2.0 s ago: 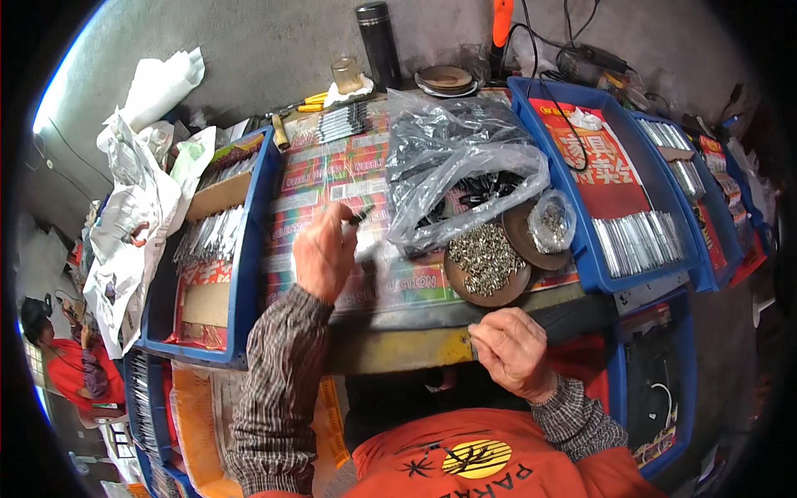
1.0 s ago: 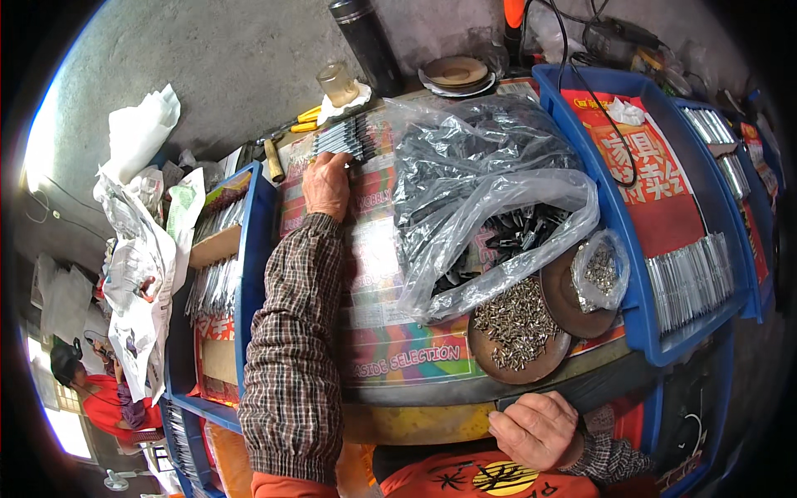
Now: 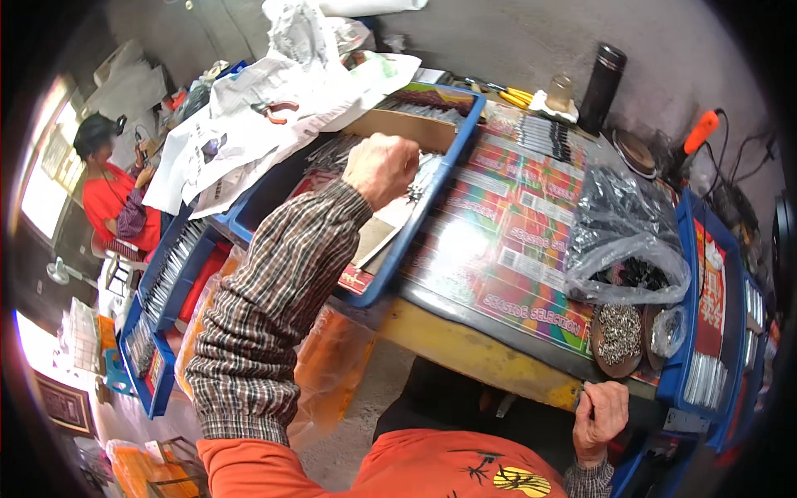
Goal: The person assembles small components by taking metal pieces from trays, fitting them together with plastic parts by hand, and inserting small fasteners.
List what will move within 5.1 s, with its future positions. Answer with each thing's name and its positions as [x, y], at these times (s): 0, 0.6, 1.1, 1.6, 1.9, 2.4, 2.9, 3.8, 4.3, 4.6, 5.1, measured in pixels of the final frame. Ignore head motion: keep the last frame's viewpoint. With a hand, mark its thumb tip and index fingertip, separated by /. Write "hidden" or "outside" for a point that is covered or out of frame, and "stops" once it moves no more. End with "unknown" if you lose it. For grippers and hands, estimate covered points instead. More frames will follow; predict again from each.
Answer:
thin silver metal strip: hidden hidden hidden hidden hidden hidden [451, 259] [529, 364] [565, 418] stops
silver metal channel: hidden hidden hidden hidden hidden hidden [705, 355] [651, 415] [568, 429] [566, 426] [569, 418]
left hand: [412, 169]/[407, 170] [402, 235]/[395, 226] [403, 215]/[398, 208] [357, 182]/[354, 177] [345, 171]/[343, 170] [364, 189]/[368, 184] [435, 265]/[441, 262] [548, 394]/[553, 386] [558, 428]/[565, 420] stops
right hand: [585, 393]/[589, 385] [599, 386]/[599, 379] [594, 388]/[595, 381] [662, 389]/[669, 384] [710, 369]/[712, 365] [698, 361]/[703, 350] [706, 359]/[713, 347] [641, 419]/[643, 413] [554, 436]/[574, 399] [551, 436]/[572, 399] [547, 434]/[569, 395]

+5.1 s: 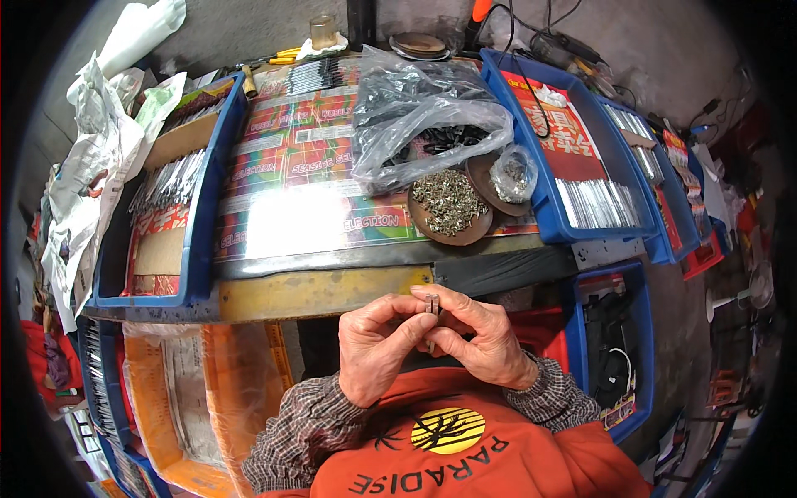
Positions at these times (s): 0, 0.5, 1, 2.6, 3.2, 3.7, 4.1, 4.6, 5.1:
thin silver metal strip: [428, 306] [433, 324] [439, 301] [383, 296] [413, 319] [420, 323] [422, 330] [422, 356] hidden
silver metal channel: [436, 308] [437, 323] [443, 299] [386, 295] [416, 319] [423, 323] [424, 330] [423, 356] hidden
black plastic end piece: hidden hidden hidden [438, 193] [445, 299] [447, 303] [438, 320] [434, 349] [437, 360]
left hand: [428, 318]/[430, 308] [428, 331]/[434, 324] [439, 312]/[436, 298] [386, 303]/[381, 293] [412, 327]/[411, 312] [417, 330]/[418, 316] [419, 335]/[423, 320] [419, 361]/[422, 347] [423, 368]/[424, 357]
right hand: [427, 335]/[416, 286] [442, 326]/[434, 303] [446, 304]/[444, 289] [443, 197]/[435, 176] [448, 307]/[443, 287] [455, 305]/[445, 288] [445, 320]/[434, 307] [437, 353]/[430, 338] [437, 364]/[435, 347]

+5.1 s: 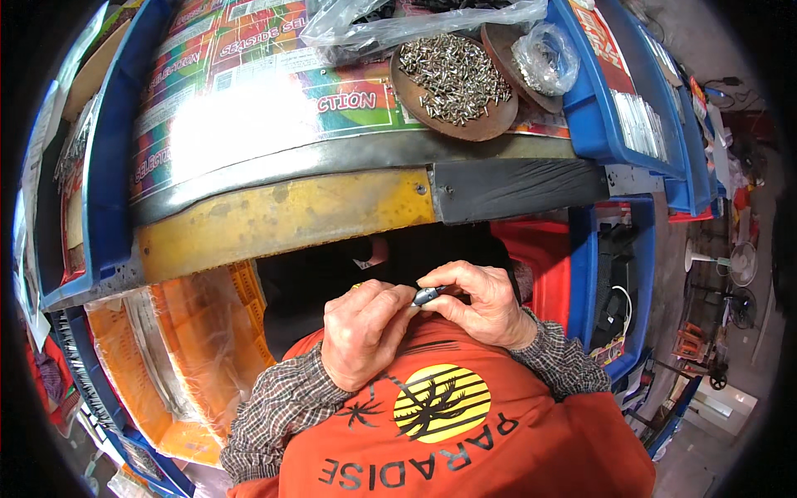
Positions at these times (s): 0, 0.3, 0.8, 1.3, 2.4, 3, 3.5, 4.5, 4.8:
black plastic end piece: [427, 296] [431, 303] [429, 304] [429, 301] [429, 283] [403, 255] [406, 261] [420, 276] [419, 277]
left hand: [410, 307]/[411, 294] [416, 315]/[413, 302] [413, 314]/[413, 302] [410, 310]/[411, 297] [407, 295]/[410, 280] [381, 269]/[382, 250] [385, 274]/[387, 257] [404, 289]/[401, 274] [405, 290]/[405, 275]
right hand: [427, 301]/[424, 280] [433, 308]/[430, 291] [430, 308]/[427, 293] [428, 304]/[425, 290] [451, 281]/[449, 255] [467, 163]/[486, 107] [475, 153]/[488, 127] [433, 263]/[442, 252] [429, 270]/[437, 259]

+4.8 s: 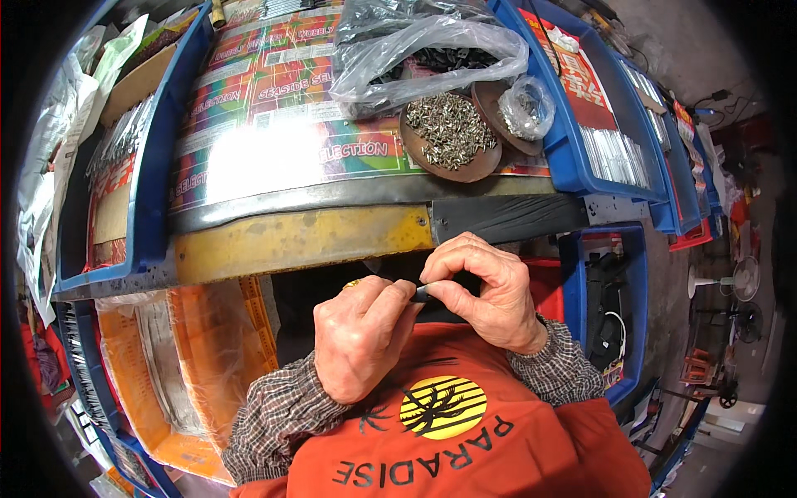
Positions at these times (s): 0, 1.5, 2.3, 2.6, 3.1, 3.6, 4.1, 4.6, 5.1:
thin silver metal strip: hidden hidden hidden hidden hidden hidden hidden [278, 123] [278, 31]
silver metal channel: hidden hidden hidden hidden hidden hidden hidden [280, 124] [280, 31]
black plastic end piece: [421, 294] [411, 275] [411, 277] [410, 283] [406, 284] [371, 232] [332, 173] [296, 115] [291, 26]
small silver rivet: hidden hidden [449, 221] [417, 279] hidden hidden hidden hidden hidden
left hand: [409, 307]/[409, 291] [393, 288]/[396, 272] [393, 290]/[391, 276] [400, 296]/[397, 280] [397, 296]/[399, 279] [391, 292]/[395, 277] [391, 279]/[396, 263] [284, 137]/[277, 113] [272, 44]/[275, 33]
right hand: [429, 289]/[436, 278] [462, 198]/[462, 168] [460, 216]/[464, 208] [428, 281]/[428, 268] [430, 299]/[423, 274] [428, 290]/[417, 272] [425, 282]/[413, 261] [441, 235]/[436, 212] [429, 257]/[424, 231]

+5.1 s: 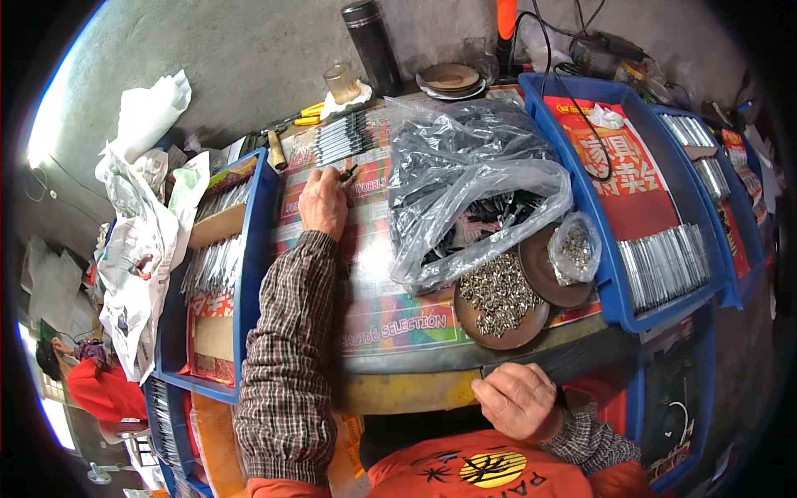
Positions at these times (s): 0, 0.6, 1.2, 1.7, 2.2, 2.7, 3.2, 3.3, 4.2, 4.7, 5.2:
thin silver metal strip: [337, 179] [340, 172] [344, 164] stops
silver metal channel: [339, 179] [341, 172] [344, 164] stops
black plastic end piece: [347, 173] [356, 159] stops
thin silver metal strip: hidden hidden hidden hidden hidden hidden hidden hidden [266, 314] [236, 299] [247, 353]
left hand: [336, 188]/[336, 177] [343, 161]/[350, 154] [248, 229]/[244, 233] [269, 316]/[266, 315] [281, 316]/[275, 302] [282, 309]/[291, 293] [286, 313]/[283, 308] [282, 312]/[280, 308] [267, 321]/[262, 309] [236, 306]/[238, 296] [245, 361]/[250, 355]
right hand: [486, 398]/[479, 382] [486, 400]/[479, 389] [501, 375]/[494, 368] [515, 359]/[506, 354] [530, 350]/[519, 345] [527, 352]/[516, 345] [527, 353]/[517, 345] [525, 354]/[514, 346] [507, 357]/[501, 349] [501, 361]/[495, 355] [559, 339]/[560, 336]

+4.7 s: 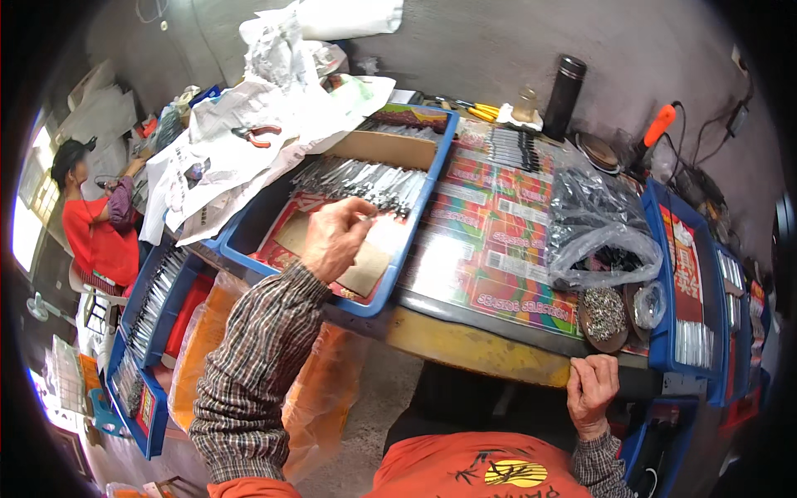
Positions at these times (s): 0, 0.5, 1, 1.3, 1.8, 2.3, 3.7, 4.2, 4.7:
thin silver metal strip: [371, 217] [396, 268] [448, 311] [468, 326] [483, 337] [492, 344] [559, 390] [559, 386] [561, 404]
silver metal channel: hidden hidden hidden hidden [689, 321] [699, 327] [559, 394] [561, 388] [565, 403]
left hand: [370, 223]/[373, 216] [390, 274]/[396, 272] [440, 318]/[444, 314] [460, 332]/[465, 327] [475, 347]/[479, 340] [481, 354]/[486, 349] [553, 397]/[556, 393] [556, 396]/[557, 391] [552, 414]/[555, 407]
right hand: [575, 367]/[577, 359] [632, 353]/[638, 348] [694, 330]/[695, 321] [685, 330]/[687, 317] [690, 325]/[692, 314] [695, 334]/[698, 330] [539, 410]/[556, 375] [540, 407]/[556, 368] [564, 410]/[565, 401]

